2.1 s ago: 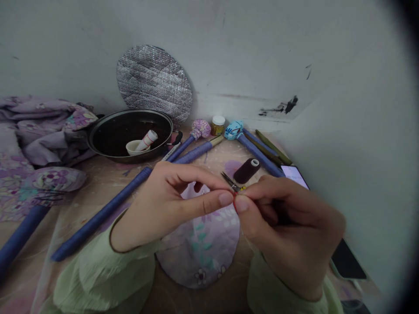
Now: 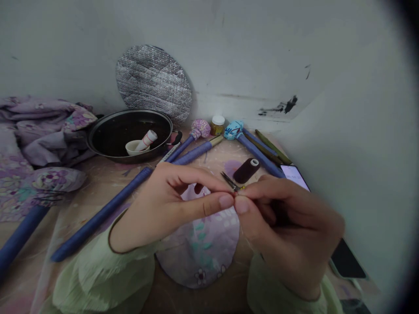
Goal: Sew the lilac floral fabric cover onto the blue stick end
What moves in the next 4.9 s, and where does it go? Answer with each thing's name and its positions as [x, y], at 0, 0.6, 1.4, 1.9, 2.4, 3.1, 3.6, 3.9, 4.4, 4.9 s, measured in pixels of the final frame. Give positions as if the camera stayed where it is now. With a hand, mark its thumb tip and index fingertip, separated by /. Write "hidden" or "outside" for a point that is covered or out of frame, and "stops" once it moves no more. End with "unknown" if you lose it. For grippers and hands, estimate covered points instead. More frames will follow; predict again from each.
sewing needle: [236, 195] [236, 195] hidden hidden hidden [236, 189] [235, 187] [240, 185] [240, 191] [241, 193]
left hand: [236, 202]/[241, 204] [236, 202]/[240, 207] [228, 189]/[224, 198] [223, 181]/[219, 193] [226, 180]/[225, 192] [247, 209]/[246, 207] [248, 202]/[241, 206] [237, 198]/[243, 202] [234, 195]/[240, 197] [246, 199]/[245, 203]
right hand: [235, 198]/[237, 206] [238, 198]/[238, 207] [227, 202]/[228, 202] [224, 194]/[223, 194] [230, 193]/[228, 192] [231, 187]/[230, 186] [231, 188]/[232, 189] [241, 186]/[241, 186] [237, 193]/[243, 201] [238, 193]/[247, 207]

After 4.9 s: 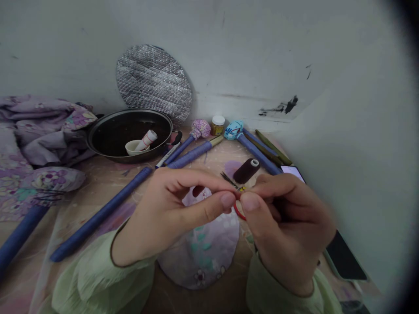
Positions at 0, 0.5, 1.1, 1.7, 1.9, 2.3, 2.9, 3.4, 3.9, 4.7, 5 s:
left hand: [246, 200]/[244, 205] [239, 200]/[245, 205] [240, 205]/[247, 209] [238, 201]/[246, 206] [238, 200]/[245, 204] [239, 201]/[244, 207] [240, 202]/[244, 207] [244, 203]/[245, 209] [236, 196]/[239, 204] stops
right hand: [237, 194]/[246, 208] [240, 195]/[250, 212] [239, 192]/[248, 209] [241, 195]/[249, 210] [240, 193]/[249, 208] [240, 192]/[250, 210] [239, 192]/[246, 207] [239, 194]/[245, 207] [237, 190]/[238, 189] [238, 190]/[243, 195] [239, 188]/[244, 201]

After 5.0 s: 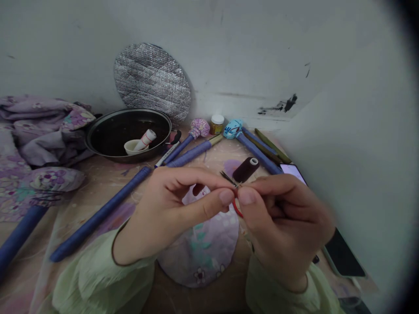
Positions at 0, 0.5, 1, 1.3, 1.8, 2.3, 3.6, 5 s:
left hand: [237, 195]/[243, 203] [236, 195]/[243, 203] [237, 199]/[242, 207] [237, 198]/[242, 206] [244, 201]/[242, 207] [233, 196]/[245, 192] [224, 181]/[222, 190] [217, 175]/[218, 196]
right hand: [237, 187]/[242, 200] [236, 187]/[244, 202] [238, 186]/[245, 203] [238, 187]/[243, 201] [239, 188]/[244, 200] [229, 193]/[235, 209] [224, 192]/[221, 195] [221, 190]/[217, 188]

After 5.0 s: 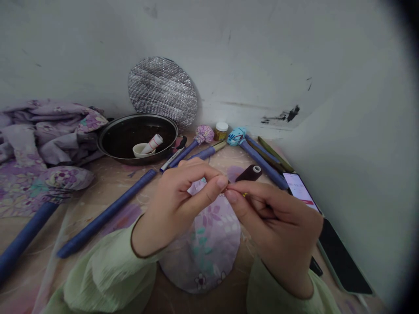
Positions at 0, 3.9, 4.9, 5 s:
dark thread strand: hidden [236, 193] [227, 184] [227, 184]
left hand: [225, 180]/[225, 199] [247, 211]/[246, 203] [232, 196]/[236, 203] [233, 194]/[233, 203]
right hand: [227, 194]/[224, 192] [273, 226]/[250, 232] [230, 204]/[229, 206] [230, 204]/[229, 206]

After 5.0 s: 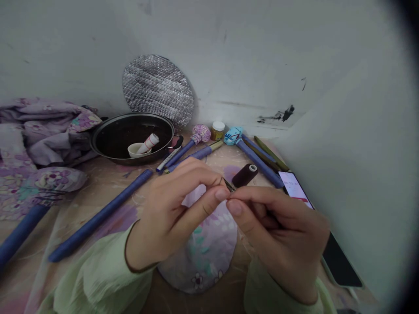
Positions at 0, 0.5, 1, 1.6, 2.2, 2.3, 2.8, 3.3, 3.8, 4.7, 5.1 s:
dark thread strand: [222, 183] hidden hidden hidden hidden hidden [251, 207] [252, 208] stops
left hand: [227, 194]/[228, 203] [229, 197]/[231, 202] [226, 191]/[229, 203] [237, 210]/[243, 213] [237, 210]/[246, 211] [237, 205]/[247, 207] [251, 214]/[263, 211] [252, 220]/[269, 224] [253, 219]/[266, 210] [256, 225]/[267, 215] [255, 224]/[265, 217]
right hand: [225, 203]/[223, 205] [233, 198]/[232, 197] [229, 205]/[226, 207] [237, 195]/[236, 193] [246, 195]/[245, 195] [253, 195]/[251, 197] [257, 202]/[256, 213] [259, 204]/[256, 217] [254, 206]/[253, 214] [255, 203]/[258, 219] [254, 204]/[257, 222]

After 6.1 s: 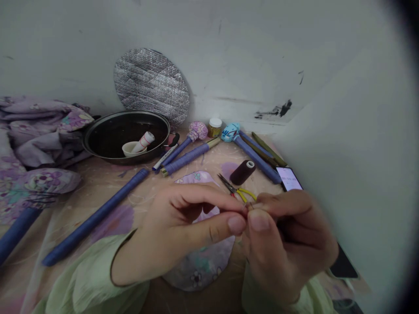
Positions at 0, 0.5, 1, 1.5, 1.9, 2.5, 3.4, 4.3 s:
left hand: [250, 231]/[263, 218] [255, 227]/[264, 215] [251, 228]/[265, 218] [254, 230]/[266, 222] [259, 226]/[261, 235] [260, 220]/[253, 235] [251, 220]/[258, 230] [249, 224]/[258, 232]
right hand: [247, 205]/[254, 224] [245, 206]/[251, 224] [245, 205]/[253, 224] [247, 208]/[252, 229] [247, 208]/[253, 229] [250, 204]/[253, 229] [259, 194]/[254, 230] [246, 212]/[253, 231]

